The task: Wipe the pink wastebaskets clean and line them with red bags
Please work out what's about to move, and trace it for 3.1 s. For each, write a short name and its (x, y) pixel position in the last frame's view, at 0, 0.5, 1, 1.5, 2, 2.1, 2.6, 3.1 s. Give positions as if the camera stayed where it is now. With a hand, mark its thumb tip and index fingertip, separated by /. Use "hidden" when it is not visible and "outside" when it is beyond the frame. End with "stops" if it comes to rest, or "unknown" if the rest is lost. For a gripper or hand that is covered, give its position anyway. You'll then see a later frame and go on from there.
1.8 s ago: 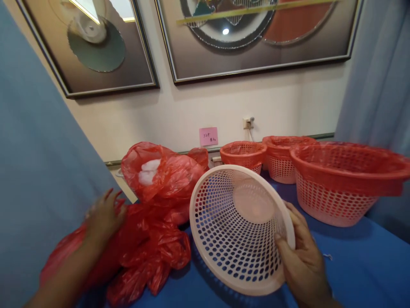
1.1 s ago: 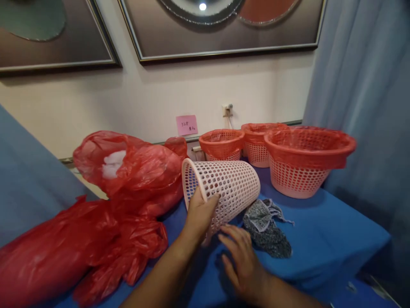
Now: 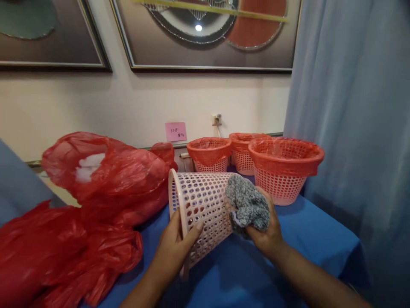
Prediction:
pink perforated wastebasket without liner: (205, 214) (202, 205) (200, 202) (199, 200) (198, 204) (197, 203) (198, 202) (201, 197)
gray speckled cleaning cloth: (246, 205) (231, 210) (217, 215) (220, 207) (240, 199) (238, 198) (239, 199) (211, 220)
left hand: (201, 220)/(196, 204) (205, 243)/(209, 232) unknown

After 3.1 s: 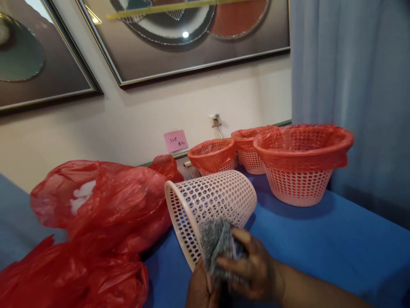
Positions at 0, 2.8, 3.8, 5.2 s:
gray speckled cleaning cloth: (220, 248) (235, 233) (245, 216) (249, 219)
left hand: (221, 273)/(222, 251) (233, 268)/(236, 245) (238, 262)/(227, 229) (236, 276)/(238, 248)
right hand: (230, 275)/(217, 259) (243, 248)/(236, 227) (250, 225)/(244, 206) (254, 234)/(250, 214)

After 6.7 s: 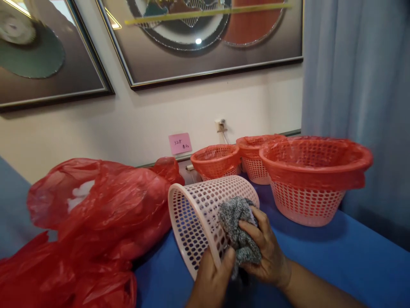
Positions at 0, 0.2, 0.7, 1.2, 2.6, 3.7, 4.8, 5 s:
pink perforated wastebasket without liner: (210, 220) (216, 220) (214, 221) (215, 221) (221, 214) (216, 221) (219, 216) (216, 214)
gray speckled cleaning cloth: (239, 231) (235, 245) (249, 221) (258, 223) (231, 266) (255, 225) (238, 241) (244, 241)
left hand: (230, 247)/(229, 230) (227, 279)/(226, 247) (233, 282)/(235, 246) (228, 282)/(232, 246) (214, 285)/(222, 240) (234, 295)/(240, 261) (225, 289)/(238, 252) unknown
right hand: (237, 264)/(238, 227) (236, 276)/(230, 251) (250, 234)/(248, 216) (255, 212)/(257, 196) (234, 299)/(220, 281) (253, 219)/(255, 201) (243, 262)/(236, 238) (246, 240)/(242, 219)

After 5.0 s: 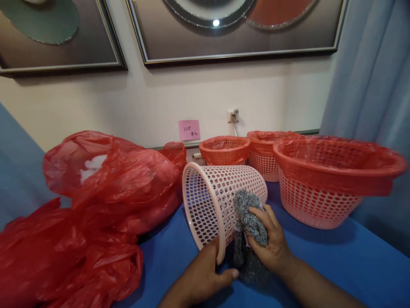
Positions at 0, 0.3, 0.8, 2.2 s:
gray speckled cleaning cloth: (250, 231) (242, 232) (260, 222) (258, 218)
right hand: (251, 231)/(250, 210) (244, 247)/(238, 222) (259, 211)/(263, 193) (256, 221)/(259, 200)

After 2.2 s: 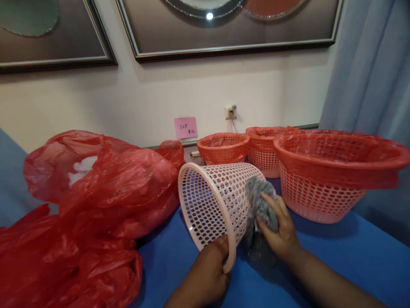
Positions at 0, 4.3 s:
pink perforated wastebasket without liner: (219, 207) (225, 199)
left hand: (230, 272)/(254, 234) (209, 237)/(215, 217)

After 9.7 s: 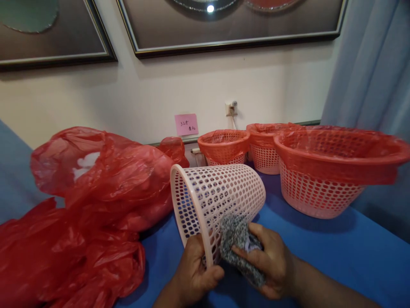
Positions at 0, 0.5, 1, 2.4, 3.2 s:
pink perforated wastebasket without liner: (215, 204) (222, 203) (227, 202) (215, 200) (217, 196)
gray speckled cleaning cloth: (240, 246) (264, 214) (275, 213) (259, 195) (249, 185)
right hand: (246, 282)/(231, 250) (262, 205)/(264, 186) (274, 193)/(278, 177) (256, 181)/(259, 167) (244, 201)/(245, 181)

